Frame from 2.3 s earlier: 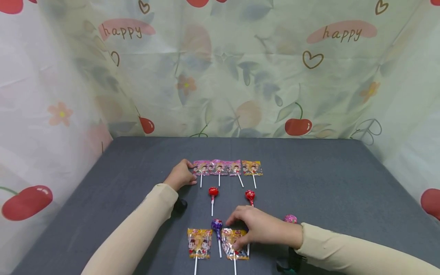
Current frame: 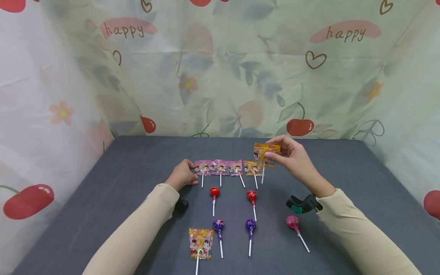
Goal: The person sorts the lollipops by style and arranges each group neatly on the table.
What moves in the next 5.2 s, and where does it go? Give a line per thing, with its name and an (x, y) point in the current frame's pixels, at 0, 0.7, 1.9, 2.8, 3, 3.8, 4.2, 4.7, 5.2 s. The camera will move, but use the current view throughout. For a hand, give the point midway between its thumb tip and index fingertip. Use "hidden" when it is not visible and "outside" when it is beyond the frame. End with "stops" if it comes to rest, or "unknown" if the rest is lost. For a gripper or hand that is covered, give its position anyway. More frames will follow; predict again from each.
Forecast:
flat lollipop in orange packet: (265, 156) (271, 166) stops
right hand: (264, 149) (269, 157) (271, 162) (271, 159) (269, 151) (208, 188) (196, 228) (196, 237) (194, 233)

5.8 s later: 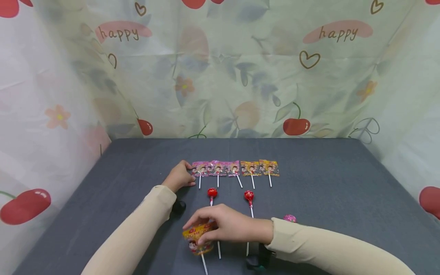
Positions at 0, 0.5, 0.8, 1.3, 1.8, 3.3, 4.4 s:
flat lollipop in orange packet: (199, 239) (218, 205) (238, 176) (273, 148) (284, 160) (286, 169) (286, 169)
left hand: (195, 173) (195, 173) (195, 173) (195, 173) (195, 173) (195, 173) (206, 171)
right hand: (193, 233) (214, 198) (236, 169) (270, 141) (281, 151) (283, 163) (283, 163)

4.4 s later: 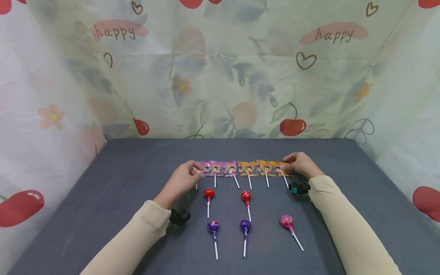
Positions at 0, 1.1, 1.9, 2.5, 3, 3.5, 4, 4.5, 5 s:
red round lollipop: (209, 195) (204, 197) (202, 200) stops
red round lollipop: (246, 197) (246, 197) (246, 197) (246, 197) (246, 197) (245, 197) (241, 192) (220, 186) (213, 198)
left hand: (203, 171) (207, 195) stops
right hand: (280, 163) (280, 163) (280, 162) (273, 152) (246, 176) (242, 193) (238, 189) (218, 184) (212, 194)

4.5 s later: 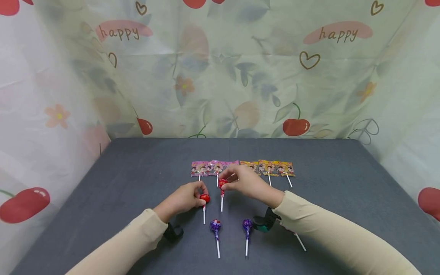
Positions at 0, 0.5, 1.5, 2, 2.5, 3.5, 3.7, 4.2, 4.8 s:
red round lollipop: (223, 185) (216, 197) stops
right hand: (221, 183) (214, 194) (214, 196) (213, 196) (214, 194) (238, 194) (240, 204) (244, 221) (243, 220)

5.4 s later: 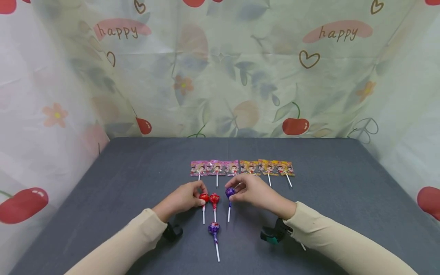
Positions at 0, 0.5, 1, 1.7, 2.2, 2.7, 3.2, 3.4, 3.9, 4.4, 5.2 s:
purple round lollipop: (230, 193) (225, 198) stops
purple round lollipop: (214, 228) (214, 228) (214, 228) (214, 228) (214, 228) (214, 229) (214, 230) (215, 227) (227, 198) (233, 197) (233, 200)
right hand: (228, 193) (223, 195) (222, 197) (221, 197) (216, 202) (210, 224) (211, 228) (213, 224) (225, 194) (231, 193) (230, 196)

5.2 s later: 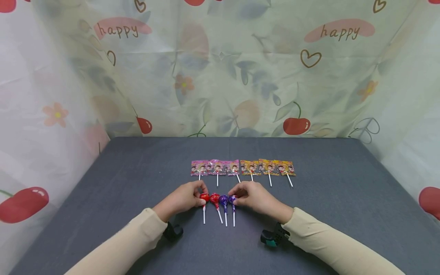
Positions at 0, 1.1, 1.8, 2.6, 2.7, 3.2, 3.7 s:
pink round lollipop: (289, 221) (289, 221) (289, 221) (287, 220) (284, 217) (260, 196) hidden
right hand: (231, 196) (242, 186) (276, 201) (278, 216) (275, 213) (255, 193) unknown

